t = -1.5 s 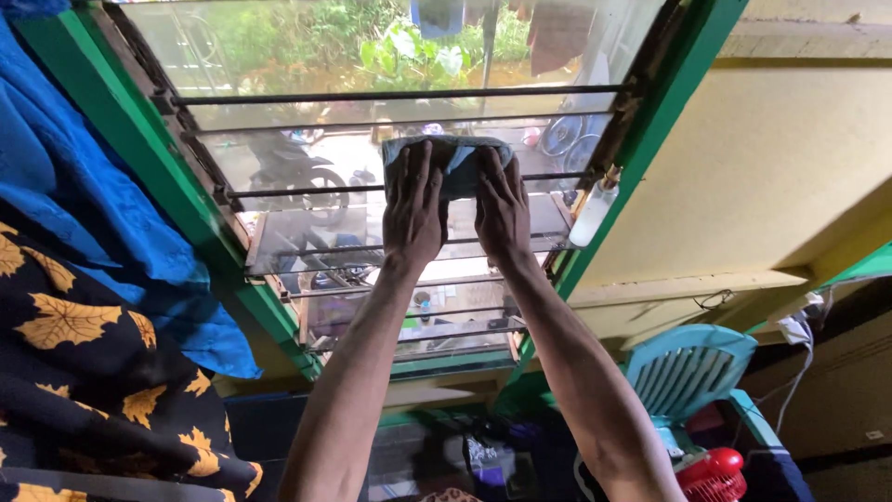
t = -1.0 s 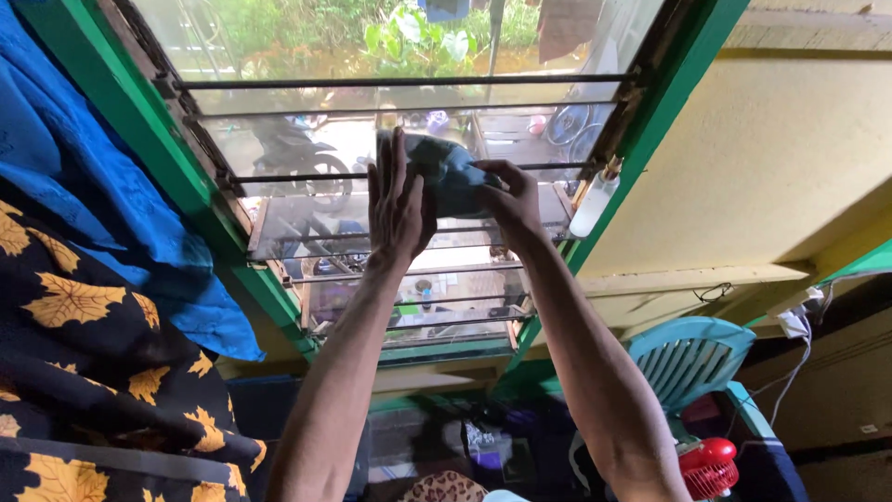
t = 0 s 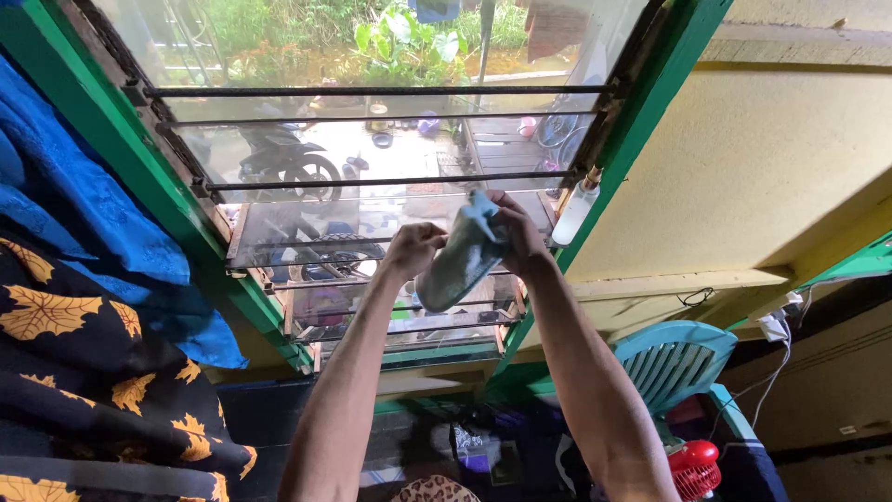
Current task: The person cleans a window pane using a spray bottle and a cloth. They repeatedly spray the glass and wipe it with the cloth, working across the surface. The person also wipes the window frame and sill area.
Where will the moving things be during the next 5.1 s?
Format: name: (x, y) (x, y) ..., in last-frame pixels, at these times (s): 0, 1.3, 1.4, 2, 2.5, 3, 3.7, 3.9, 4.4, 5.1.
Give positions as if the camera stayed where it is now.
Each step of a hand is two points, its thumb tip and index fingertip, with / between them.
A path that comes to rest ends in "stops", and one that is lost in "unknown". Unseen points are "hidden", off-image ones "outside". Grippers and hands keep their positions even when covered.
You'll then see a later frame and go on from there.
blue-green cleaning cloth: (463, 254) (446, 246) stops
clear spray bottle with gold nozzle: (576, 211) (576, 211) (576, 211) (556, 202) (542, 222) (521, 236) (482, 258) (471, 289) (449, 377) (467, 442)
left hand: (450, 239)/(452, 238) (489, 215)/(490, 199) (487, 212)/(489, 193) (460, 209)/(454, 179) (452, 195)/(449, 180) (455, 205)/(448, 199) (451, 209)/(446, 184) (436, 266)/(437, 240) (423, 344)/(425, 315) (450, 399)/(457, 365)
right hand: (493, 222)/(482, 201) (552, 211)/(599, 194) (553, 210)/(597, 192) (539, 209)/(548, 196) (525, 223)/(527, 203) (505, 227)/(501, 224) (480, 233)/(479, 219) (471, 261)/(467, 248) (451, 349)/(446, 328) (450, 406)/(471, 380)

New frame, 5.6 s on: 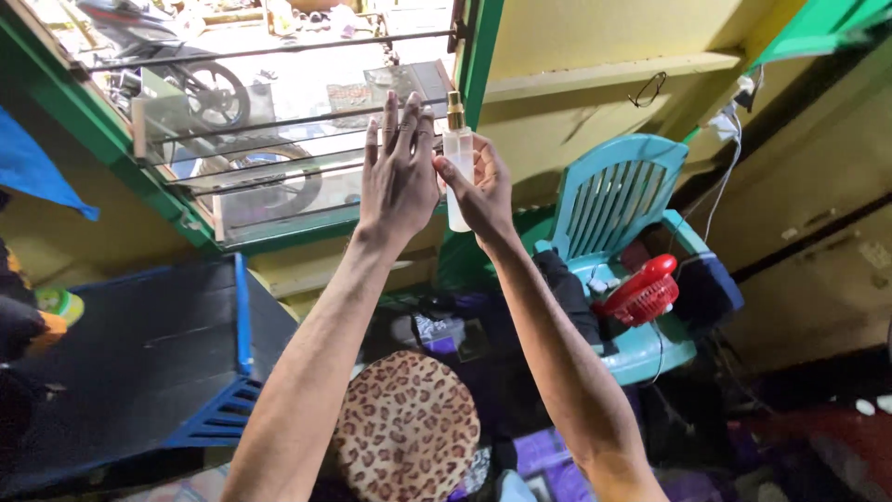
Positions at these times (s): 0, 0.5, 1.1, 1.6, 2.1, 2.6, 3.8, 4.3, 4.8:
clear spray bottle with gold nozzle: (459, 167) (502, 151) (494, 106) outside outside outside outside outside outside
left hand: (437, 157)/(426, 107) (466, 158)/(462, 115) (461, 105)/(442, 70) outside outside outside outside outside outside
right hand: (437, 162)/(453, 138) (484, 147)/(494, 121) (473, 103)/(480, 69) outside outside outside outside outside outside

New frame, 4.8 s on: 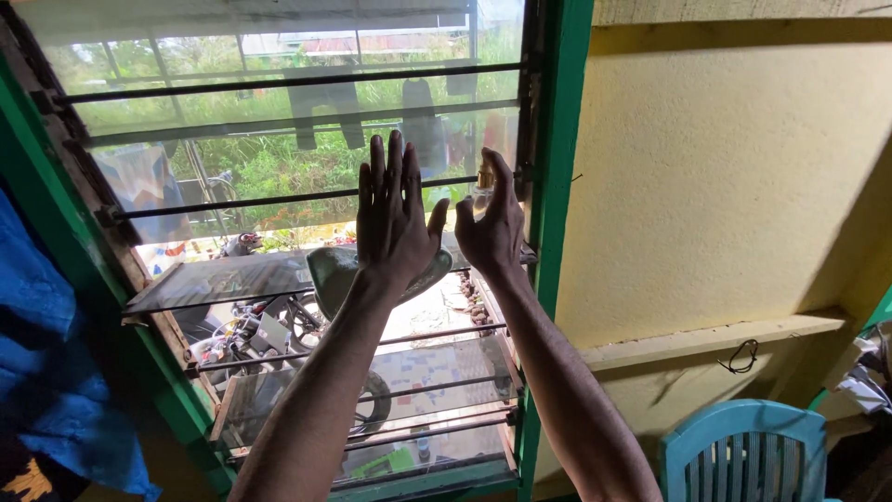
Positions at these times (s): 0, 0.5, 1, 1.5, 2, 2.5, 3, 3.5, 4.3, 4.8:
clear spray bottle with gold nozzle: (481, 209) (424, 213) (365, 214) (297, 221) (409, 200) (523, 208) (555, 270) (518, 345) (491, 361) (485, 372)
left hand: (449, 200)/(413, 145) (397, 206)/(357, 158) (341, 214)/(293, 166) (278, 227)/(219, 183) (376, 201)/(327, 153) (480, 203)/(443, 152) (514, 266)/(514, 247) (494, 365)/(490, 355) (472, 379)/(469, 360) (461, 307)/(459, 287)
right hand: (468, 202)/(484, 150) (412, 206)/(414, 153) (351, 209)/(351, 153) (292, 211)/(286, 155) (406, 195)/(410, 138) (513, 197)/(532, 143) (540, 249)/(566, 209) (504, 338)/(521, 314) (476, 371)/(502, 332) (477, 313)/(498, 282)

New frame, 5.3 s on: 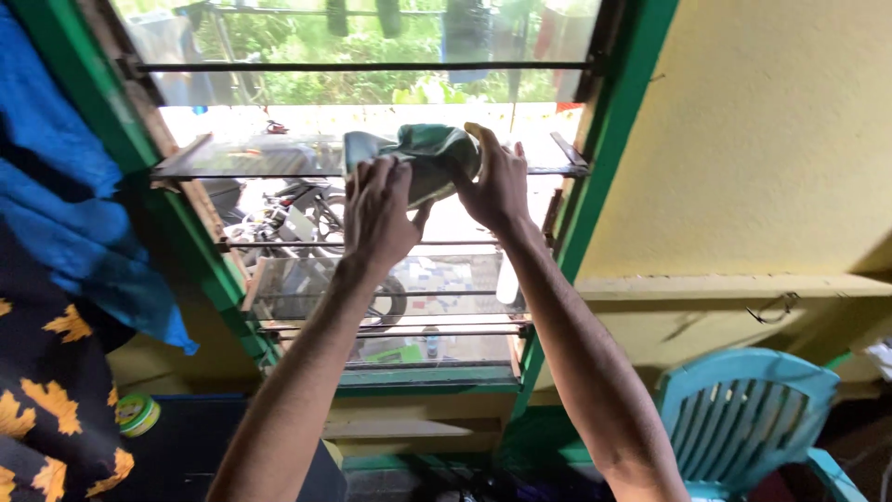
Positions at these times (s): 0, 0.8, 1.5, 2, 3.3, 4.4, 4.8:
blue-green cleaning cloth: (415, 160) (433, 314) (442, 377) (436, 392) (457, 243) (513, 4) (417, 9)
left hand: (433, 201)/(408, 174) (421, 316)/(409, 278) (439, 346)/(426, 340) (414, 343)/(414, 334) (431, 232)/(415, 223) (474, 63)/(492, 11) (379, 65)/(388, 15)
right hand: (445, 164)/(467, 124) (449, 284)/(457, 264) (464, 345)/(462, 346) (457, 348)/(454, 346) (475, 263)/(490, 208) (502, 65)/outside (405, 71)/outside

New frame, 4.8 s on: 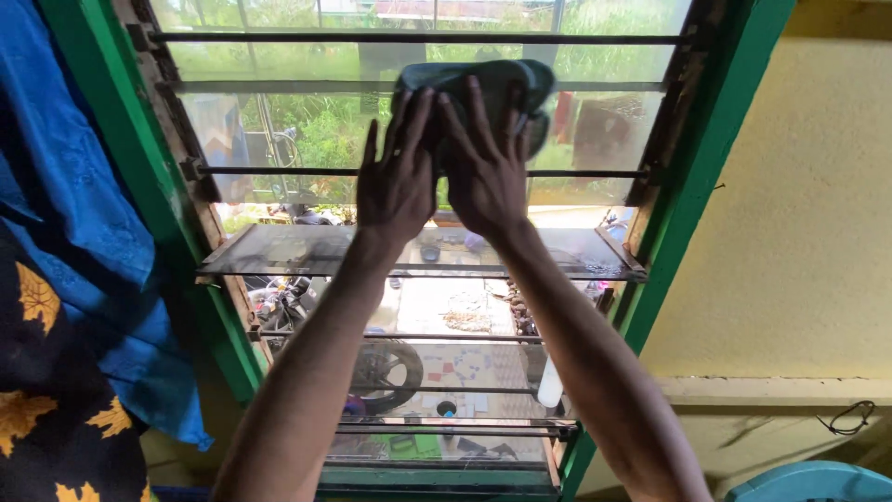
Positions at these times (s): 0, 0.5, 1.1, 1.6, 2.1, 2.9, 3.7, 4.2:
blue-green cleaning cloth: (471, 112) (352, 109) (553, 104) (563, 113) (384, 110) (305, 113) (496, 116) (547, 119)
left hand: (427, 158)/(439, 115) (333, 168)/(318, 147) (508, 139)/(544, 79) (506, 149)/(533, 98) (350, 156)/(344, 106) (274, 169)/(270, 95) (449, 148)/(475, 92) (500, 150)/(530, 111)
right hand: (451, 163)/(443, 98) (342, 154)/(329, 97) (560, 147)/(568, 75) (557, 168)/(560, 85) (369, 145)/(364, 87) (320, 145)/(291, 89) (506, 162)/(506, 90) (546, 173)/(565, 101)

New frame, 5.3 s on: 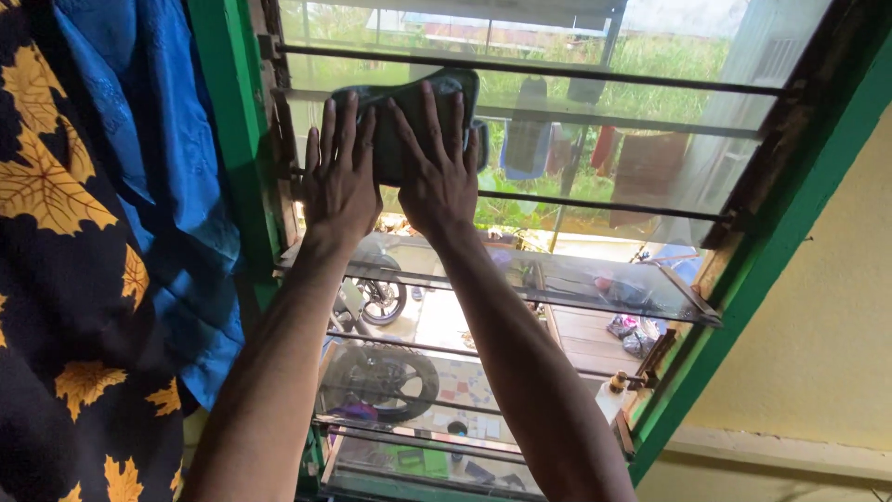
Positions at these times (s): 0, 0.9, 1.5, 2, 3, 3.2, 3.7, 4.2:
blue-green cleaning cloth: (401, 128) (630, 152) (688, 156) (569, 139) (364, 127) (356, 133) (451, 138) (607, 154)
left hand: (360, 180)/(371, 109) (570, 183)/(618, 127) (622, 178)/(679, 128) (515, 173)/(547, 118) (336, 171)/(336, 112) (332, 172)/(335, 111) (406, 176)/(429, 114) (555, 175)/(596, 121)
right hand: (408, 160)/(392, 103) (634, 210)/(647, 129) (668, 209)/(690, 125) (560, 189)/(565, 106) (378, 182)/(345, 100) (382, 177)/(348, 105) (463, 179)/(444, 111) (610, 207)/(611, 122)

